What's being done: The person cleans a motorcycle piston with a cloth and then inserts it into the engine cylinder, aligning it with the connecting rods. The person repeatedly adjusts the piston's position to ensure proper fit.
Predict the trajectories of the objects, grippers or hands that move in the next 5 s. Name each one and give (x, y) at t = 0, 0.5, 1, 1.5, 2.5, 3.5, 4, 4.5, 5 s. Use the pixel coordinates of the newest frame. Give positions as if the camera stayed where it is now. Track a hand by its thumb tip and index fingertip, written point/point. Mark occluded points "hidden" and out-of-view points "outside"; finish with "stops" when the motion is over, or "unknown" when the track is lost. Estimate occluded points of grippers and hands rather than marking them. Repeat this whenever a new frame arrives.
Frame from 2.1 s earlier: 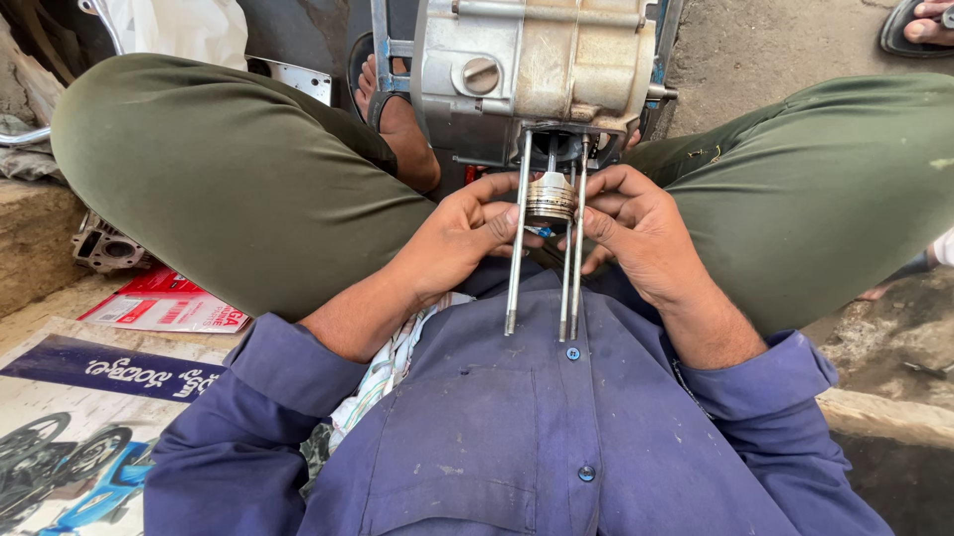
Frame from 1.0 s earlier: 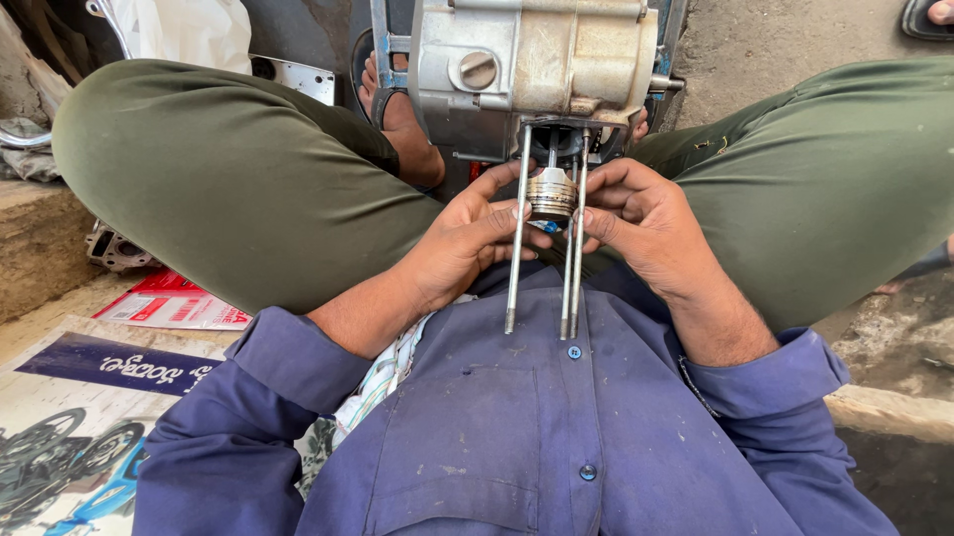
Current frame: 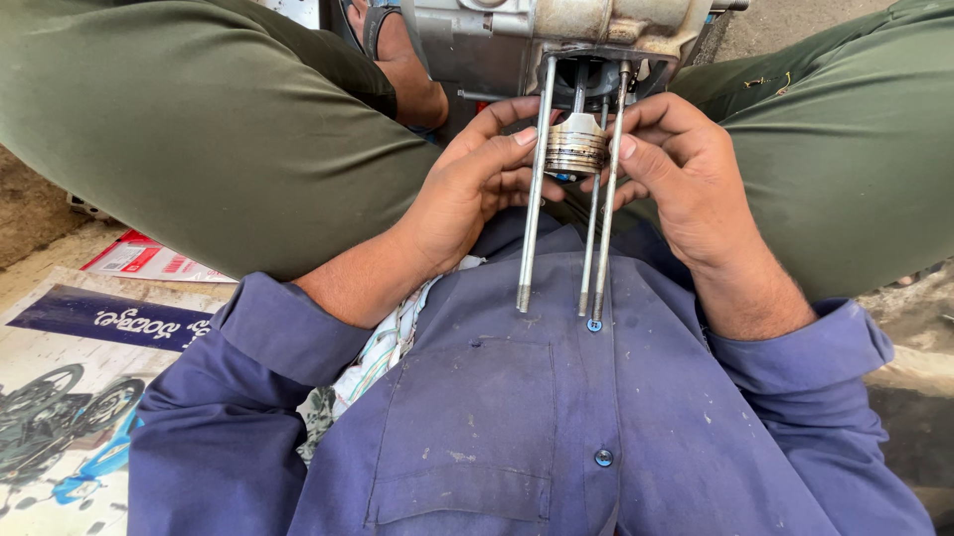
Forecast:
silver ringed piston: (575, 144) (578, 145) (576, 144) (580, 145) (574, 103) (565, 122) (569, 117) (565, 115) (566, 99)
left hand: (527, 134)/(546, 110) (545, 142)/(544, 109) (548, 144)/(539, 109) (552, 147)/(541, 110) (532, 98)/(561, 89) (542, 128)/(536, 115) (538, 118)/(537, 114) (539, 101)/(545, 115) (541, 121)/(546, 62)
right hand: (625, 141)/(618, 129) (623, 142)/(619, 127) (607, 140)/(609, 122) (610, 148)/(607, 126) (628, 151)/(611, 78) (612, 141)/(607, 100) (612, 149)/(611, 103) (615, 144)/(607, 95) (710, 91)/outside

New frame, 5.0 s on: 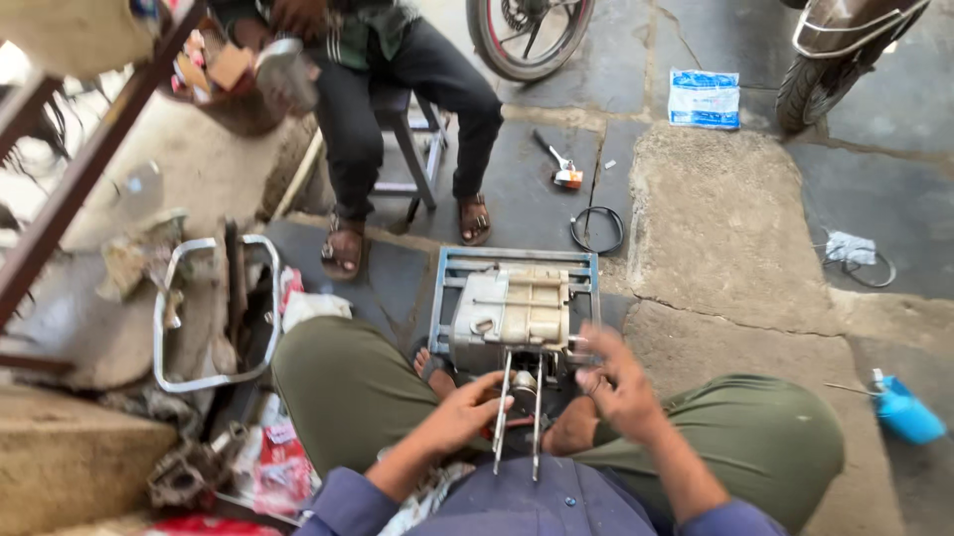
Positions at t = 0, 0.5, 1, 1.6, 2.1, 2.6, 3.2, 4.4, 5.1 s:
white striped cloth rag: (425, 494) (408, 498) (443, 338) (484, 278) (488, 332) (610, 237) (569, 248) (573, 260) (573, 260)
left hand: (511, 400)/(514, 377) outside/(419, 506) (430, 386)/(427, 356) (488, 388)/(466, 331) (478, 368)/(466, 347) (468, 345)/(461, 317) (449, 351)/(449, 335) (500, 383)/(497, 374) (522, 412)/(515, 389)
right hand: (579, 375)/(578, 335) (691, 320)/(659, 219) (455, 379)/(445, 308) (498, 316)/(488, 288) (514, 365)/(492, 352) (637, 252)/(631, 248) (563, 269)/(566, 259) (592, 325)/(583, 306) (554, 416)/(551, 400)

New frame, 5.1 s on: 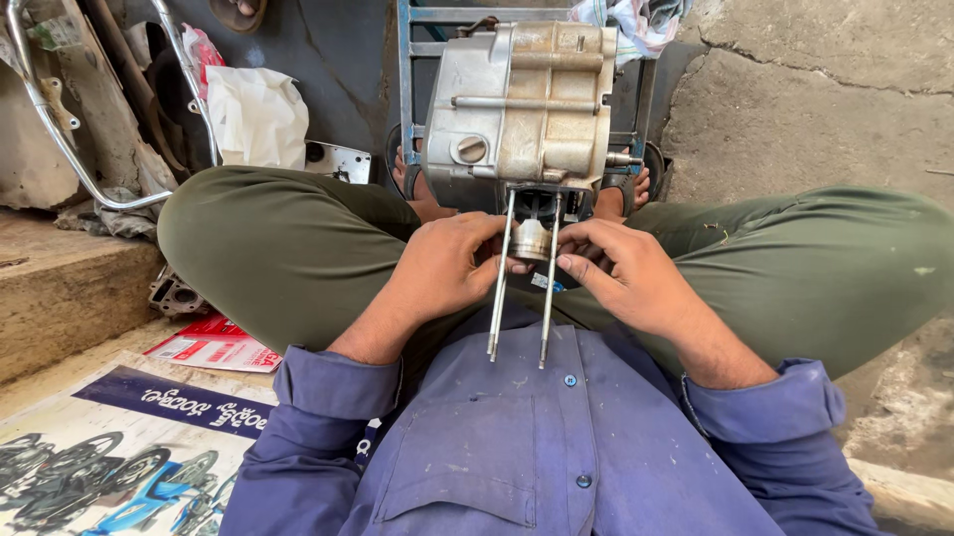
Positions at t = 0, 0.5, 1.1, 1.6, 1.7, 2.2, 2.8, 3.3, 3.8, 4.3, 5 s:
left hand: (522, 266)/(513, 229) (516, 249)/(511, 213) (523, 259)/(516, 244) (519, 276)/(511, 254) (521, 275)/(510, 251) (521, 278)/(509, 253) (519, 283)/(505, 253) (495, 258)/(519, 260) (515, 244)/(521, 265) (499, 247)/(510, 249) (510, 260)/(517, 250)
right hand: (566, 265)/(563, 240) (564, 238)/(552, 218) (564, 240)/(556, 224) (558, 258)/(553, 246) (556, 259)/(552, 250) (556, 263)/(552, 252) (557, 263)/(554, 247) (560, 263)/(553, 247) (561, 260)/(550, 238) (561, 262)/(552, 242) (550, 270)/(558, 240)

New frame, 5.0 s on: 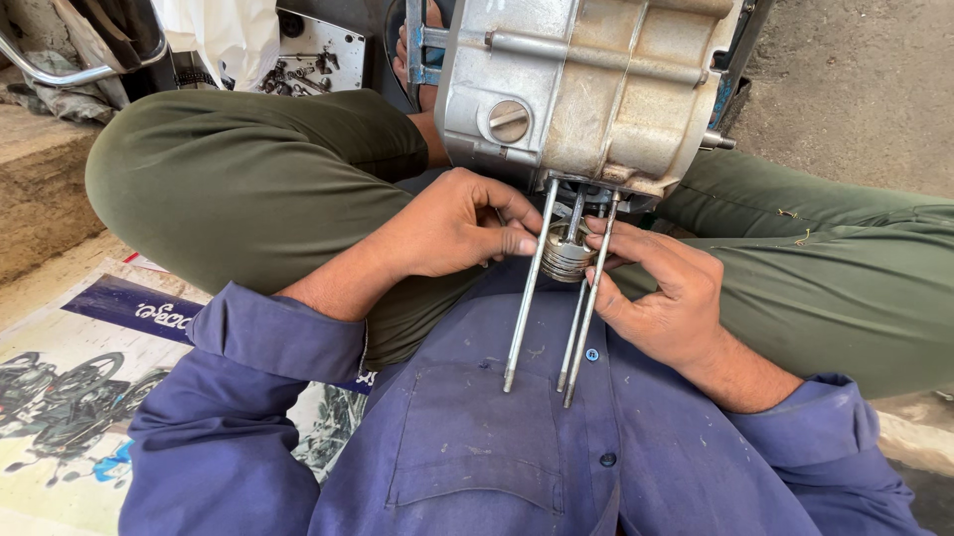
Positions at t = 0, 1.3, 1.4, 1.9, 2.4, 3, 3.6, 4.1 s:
silver ringed piston: (568, 255) (571, 256) (572, 258) (573, 260) (573, 261) (561, 264) (546, 267) (568, 264)
left hand: (537, 252)/(545, 233) (537, 259)/(538, 246) (537, 260)/(538, 245) (539, 265)/(538, 244) (539, 266)/(540, 246) (524, 262)/(528, 248) (519, 266)/(524, 248) (527, 260)/(530, 249)
right hand: (584, 275)/(599, 236) (595, 277)/(602, 240) (597, 277)/(603, 241) (602, 278)/(604, 243) (607, 278)/(607, 246) (601, 277)/(599, 248) (607, 277)/(617, 264) (599, 280)/(606, 257)

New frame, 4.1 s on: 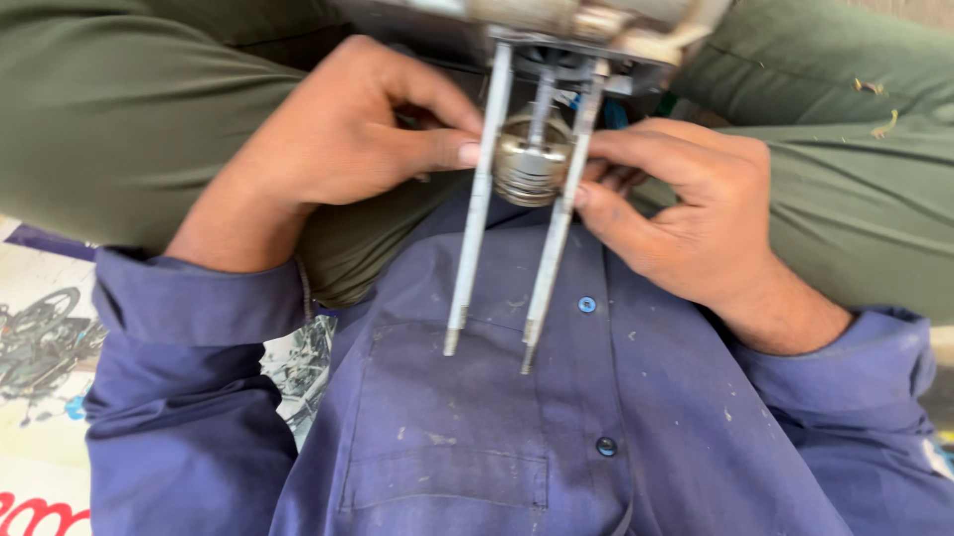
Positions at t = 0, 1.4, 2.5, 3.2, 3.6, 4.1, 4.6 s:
silver ringed piston: (532, 161) (554, 140) (553, 140) (554, 139) (557, 140) (559, 134) (558, 130)
left hand: (478, 157)/(483, 141) (495, 141)/(500, 128) (496, 135)/(503, 120) (502, 141)/(511, 122) (494, 134)/(506, 115) (498, 128)/(503, 124) (501, 148)/(522, 107)
right hand: (572, 183)/(584, 148) (590, 166)/(604, 132) (583, 164)/(604, 129) (593, 162)/(602, 134) (598, 150)/(606, 129) (614, 141)/(610, 122) (609, 141)/(605, 123)

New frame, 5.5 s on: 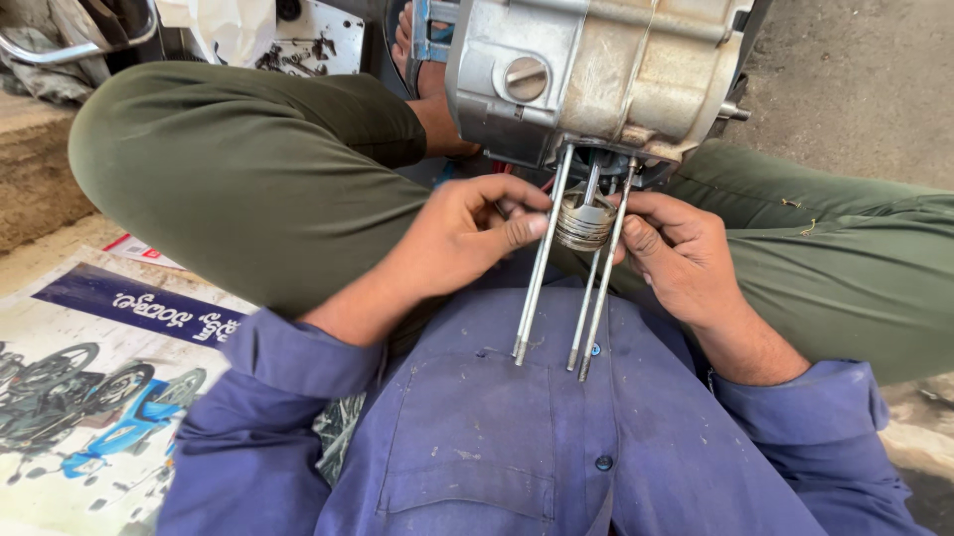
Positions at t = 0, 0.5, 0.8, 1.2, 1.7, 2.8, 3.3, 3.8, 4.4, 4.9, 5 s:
silver ringed piston: (584, 220) (583, 223) (583, 223) (585, 224) (584, 227) (567, 223) (569, 220) (571, 222) (541, 222) (563, 233) (564, 234)
left hand: (540, 226)/(543, 205) (544, 214)/(580, 184) (562, 237)/(583, 186) (567, 240)/(562, 187) (559, 243)/(551, 203) (549, 230)/(567, 195) (545, 223)/(558, 200) (545, 225)/(560, 200) (548, 224)/(554, 175) (576, 270)/(656, 198) (576, 269)/(654, 198)
right hand: (631, 222)/(610, 204) (648, 211)/(610, 201) (665, 203)/(617, 200) (659, 206)/(616, 205) (637, 226)/(619, 210) (599, 233)/(547, 220) (603, 236)/(544, 220) (605, 234)/(551, 216) (584, 231)/(533, 227) (577, 237)/(527, 225) (579, 238)/(526, 224)

